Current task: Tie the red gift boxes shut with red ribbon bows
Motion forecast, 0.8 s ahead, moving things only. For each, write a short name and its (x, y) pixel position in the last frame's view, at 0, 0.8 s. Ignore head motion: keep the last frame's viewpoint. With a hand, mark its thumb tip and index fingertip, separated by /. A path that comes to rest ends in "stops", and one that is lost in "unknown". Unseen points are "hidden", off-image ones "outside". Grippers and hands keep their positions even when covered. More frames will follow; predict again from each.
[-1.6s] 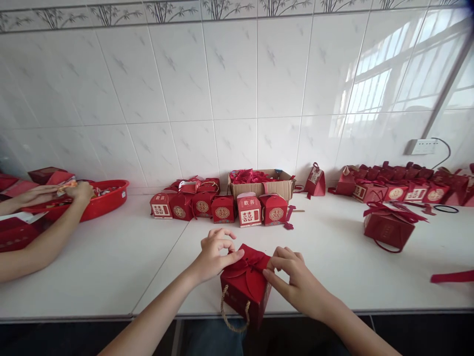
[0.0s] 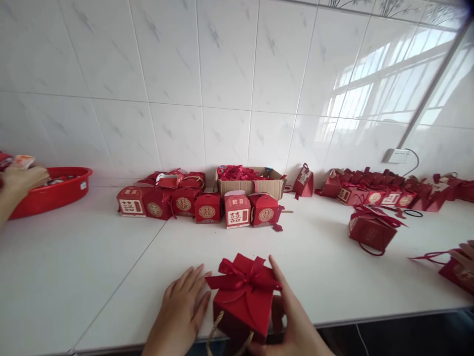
right hand: (254, 335)/(277, 255) (303, 272)/(305, 259)

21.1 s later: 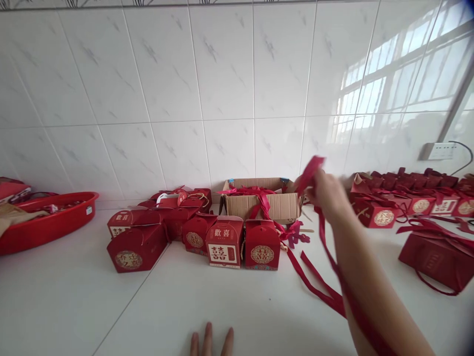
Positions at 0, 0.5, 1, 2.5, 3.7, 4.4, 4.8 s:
red gift box with gold emblem and rope handle: (262, 244) (267, 246) (262, 277) (243, 296) (246, 295) (249, 292) (252, 294)
long red satin ribbon: (324, 227) (262, 236) (247, 252) (265, 238) (273, 261) (274, 264) (274, 266)
right hand: (313, 161)/(298, 187) (256, 224)/(279, 224) (252, 253)/(272, 244) (286, 228)/(292, 233) (268, 246)/(280, 249) (267, 247)/(278, 244) (265, 249)/(276, 248)

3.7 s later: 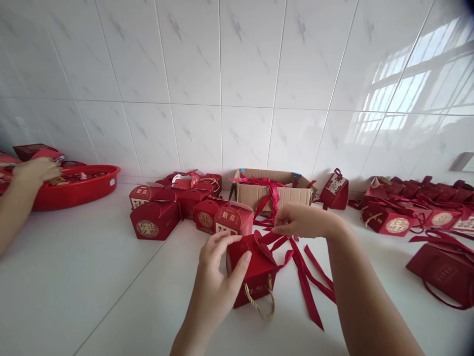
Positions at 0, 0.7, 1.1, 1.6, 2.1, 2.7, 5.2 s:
red gift box with gold emblem and rope handle: (253, 271) (256, 269) (257, 271) (258, 274) (260, 276) (261, 275) (252, 285)
long red satin ribbon: (280, 247) (280, 250) (280, 251) (283, 259) (282, 259) (284, 259) (275, 285)
left hand: (245, 252)/(242, 240) (249, 255)/(250, 240) (242, 259)/(252, 238) (250, 254)/(252, 246) (247, 256)/(251, 253) (246, 254)/(250, 254) (231, 240)/(232, 245)
right hand: (276, 233)/(288, 237) (275, 234)/(286, 232) (273, 235)/(284, 236) (268, 242)/(277, 246) (263, 250)/(268, 254) (261, 238)/(261, 241) (245, 244)/(250, 253)

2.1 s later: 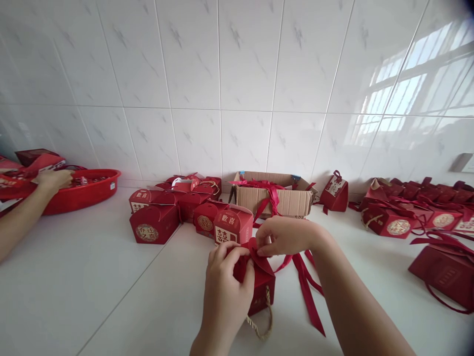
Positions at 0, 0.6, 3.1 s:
red gift box with gold emblem and rope handle: (259, 280) (260, 279) (252, 289)
long red satin ribbon: (282, 263) (284, 262) (275, 289)
left hand: (247, 259)/(250, 257) (246, 258)/(250, 258) (231, 244)/(231, 248)
right hand: (263, 253)/(267, 257) (261, 242)/(260, 244) (244, 248)/(249, 257)

